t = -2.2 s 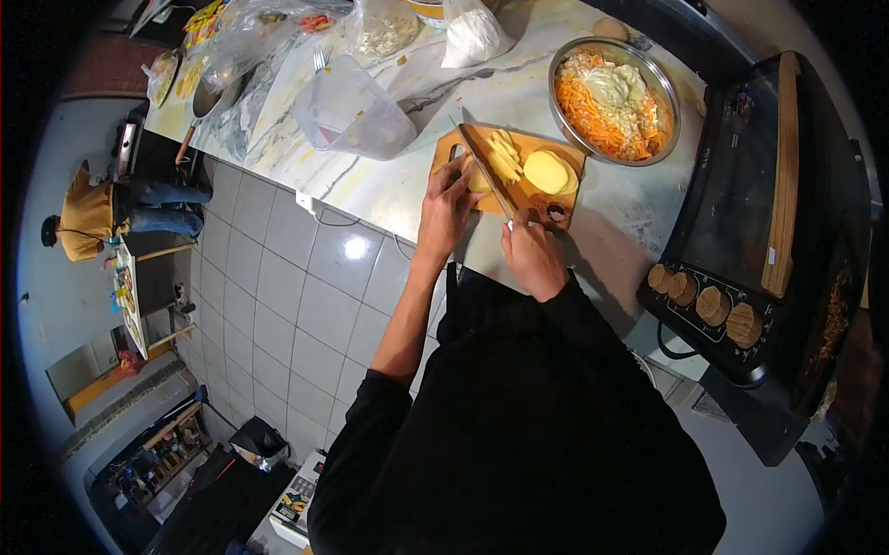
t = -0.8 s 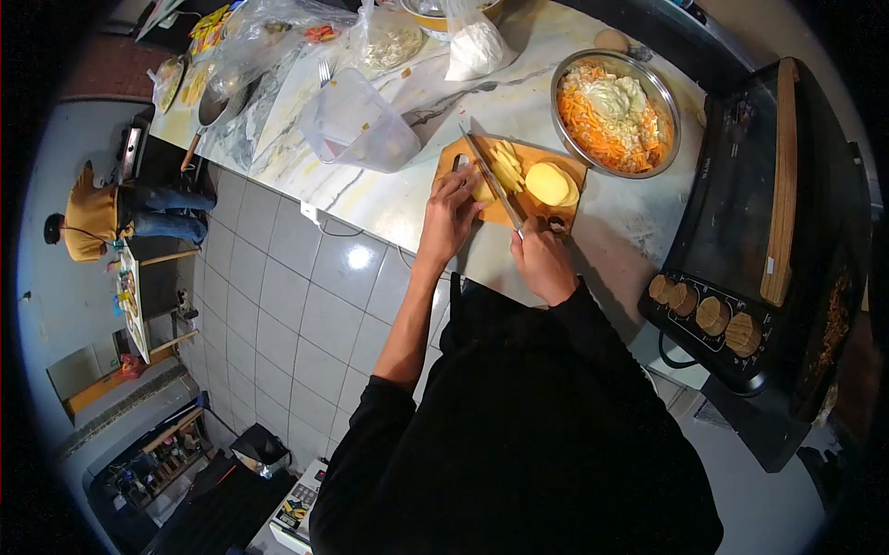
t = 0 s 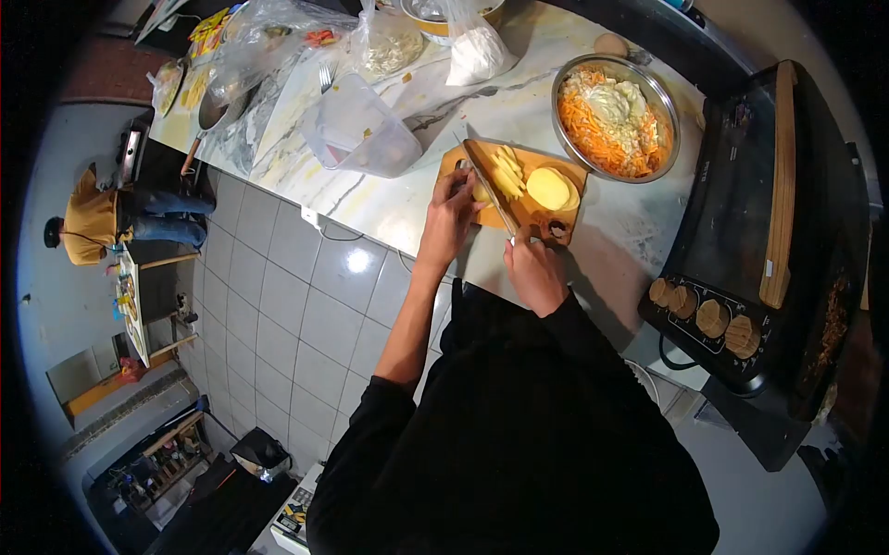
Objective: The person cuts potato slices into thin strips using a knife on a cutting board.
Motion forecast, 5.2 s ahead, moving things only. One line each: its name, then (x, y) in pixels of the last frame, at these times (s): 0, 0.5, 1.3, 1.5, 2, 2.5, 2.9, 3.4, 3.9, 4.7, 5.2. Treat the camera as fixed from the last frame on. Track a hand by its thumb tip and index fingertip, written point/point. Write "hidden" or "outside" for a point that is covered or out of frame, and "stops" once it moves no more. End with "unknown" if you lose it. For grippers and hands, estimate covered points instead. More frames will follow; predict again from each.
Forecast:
left hand: (479, 206)/(476, 177) (476, 200)/(477, 173) (482, 208)/(475, 175) (486, 208)/(478, 175) (479, 206)/(477, 181) (475, 207)/(478, 179) (473, 206)/(476, 177) (469, 193)/(469, 175) (476, 193)/(470, 181) (480, 190)/(465, 169) (496, 194)/(480, 168)
right hand: (507, 243)/(523, 241) (502, 236)/(518, 238) (508, 246)/(522, 242) (510, 245)/(523, 242) (507, 244)/(522, 246) (495, 247)/(512, 250) (489, 236)/(500, 244) (503, 233)/(515, 244) (505, 237)/(517, 241) (512, 242)/(527, 243) (527, 243)/(541, 235)

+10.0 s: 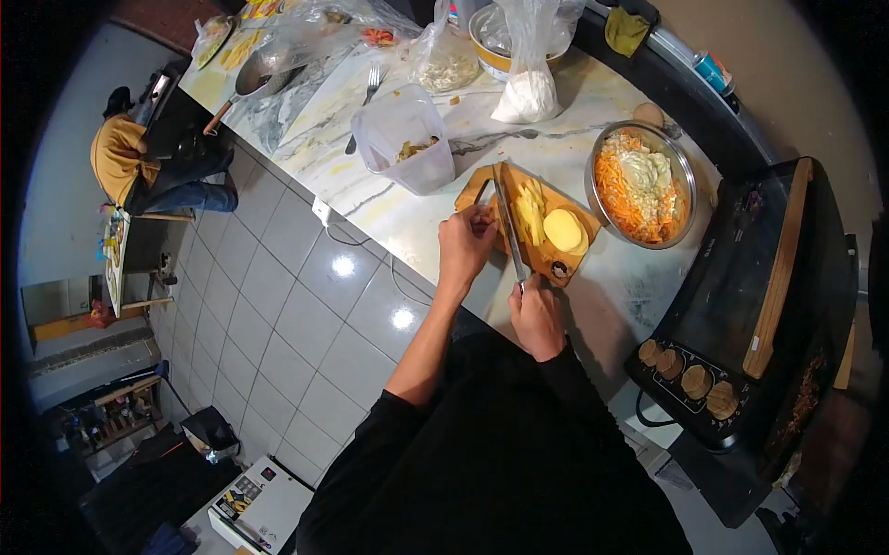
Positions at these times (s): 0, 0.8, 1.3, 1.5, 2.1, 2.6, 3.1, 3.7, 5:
kitchen knife: (511, 233) (504, 231) (520, 226) (529, 222) (520, 237) (565, 237) (602, 257) (606, 261) (518, 238)
small stack of potato slices: (561, 228) (561, 228) (561, 228) (561, 228) (561, 228) (561, 228) (558, 227) (548, 219) (492, 218)
left hand: (492, 224)/(487, 212) (493, 220)/(487, 210) (495, 223)/(492, 209) (502, 227)/(498, 214) (508, 237)/(507, 219) (514, 239)/(514, 212) (557, 252)/(577, 212) (561, 253)/(564, 210) (497, 237)/(484, 195)
right hand: (516, 287)/(527, 290) (506, 282)/(521, 284) (525, 281)/(537, 277) (534, 281)/(545, 277) (539, 286)/(553, 279) (574, 294)/(587, 297) (597, 319)/(607, 325) (598, 326)/(608, 330) (526, 288)/(536, 294)

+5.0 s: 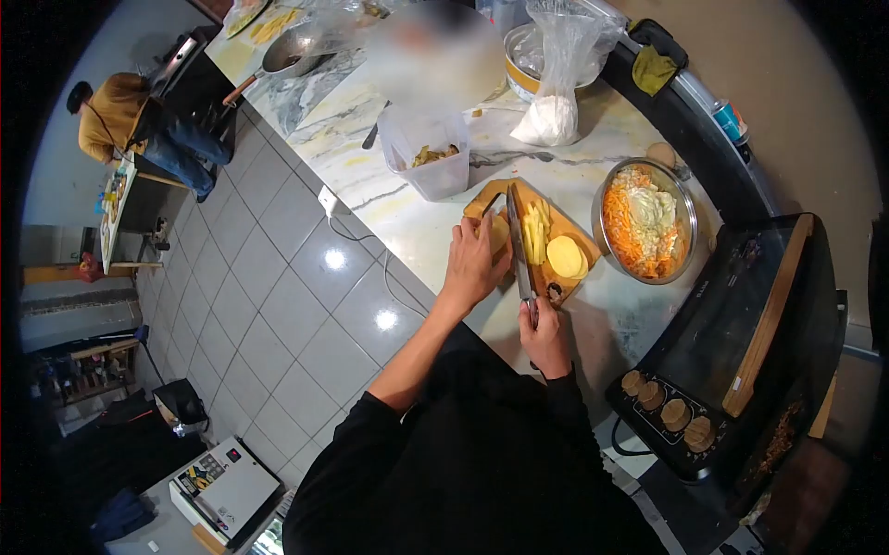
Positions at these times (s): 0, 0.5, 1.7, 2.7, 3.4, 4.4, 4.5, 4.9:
left hand: (501, 253)/(495, 210) (492, 237)/(483, 220) (493, 259)/(502, 226) stops
right hand: (522, 306)/(530, 313) (520, 300)/(528, 312) (514, 295)/(528, 297) (502, 303)/(514, 305) (499, 298)/(511, 303) (507, 304)/(521, 307) (506, 303)/(519, 304) (504, 292)/(517, 292)

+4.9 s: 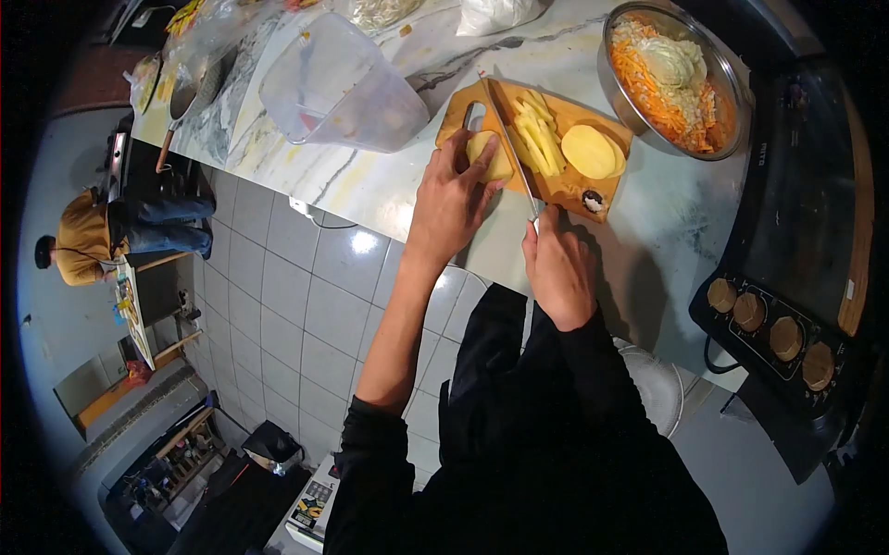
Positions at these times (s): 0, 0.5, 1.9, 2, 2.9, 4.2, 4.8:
kitchen knife: (515, 160) (510, 160) (514, 165) (508, 161) (501, 146) (499, 151) (503, 162)
left hand: (500, 185)/(497, 144) (496, 183)/(498, 140) (497, 189)/(495, 144) (494, 189)/(494, 144) (493, 189)/(492, 144) (477, 192)/(492, 149) (479, 191)/(489, 149)
right hand: (527, 228)/(544, 222) (519, 234)/(537, 233) (525, 233)/(542, 232) (520, 232)/(537, 231) (512, 218)/(531, 220) (504, 229)/(525, 234) (513, 233)/(533, 229)

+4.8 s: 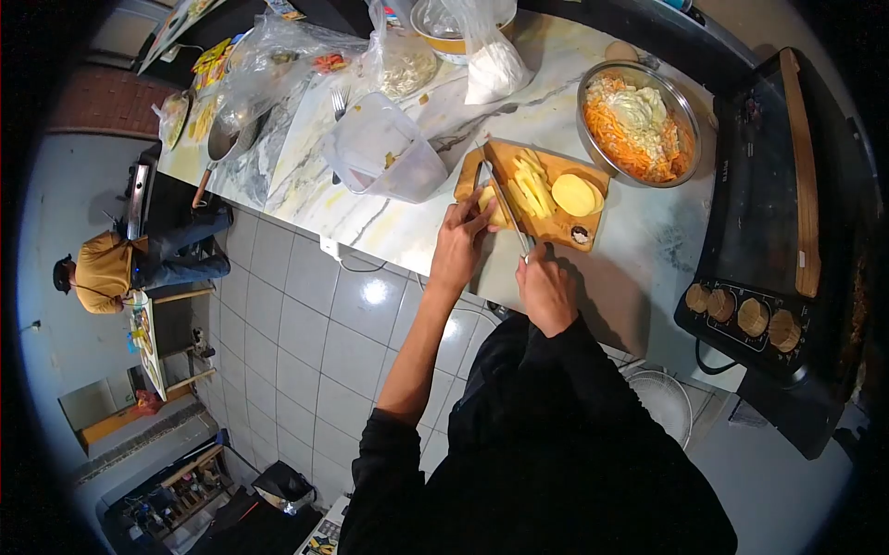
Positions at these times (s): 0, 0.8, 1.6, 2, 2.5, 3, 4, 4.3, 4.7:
right hand: (518, 264)/(533, 260) (510, 260)/(526, 263) (508, 263)/(524, 268) (508, 260)/(525, 267) (503, 250)/(519, 251) (519, 258)/(538, 252) (517, 266)/(533, 269) stops

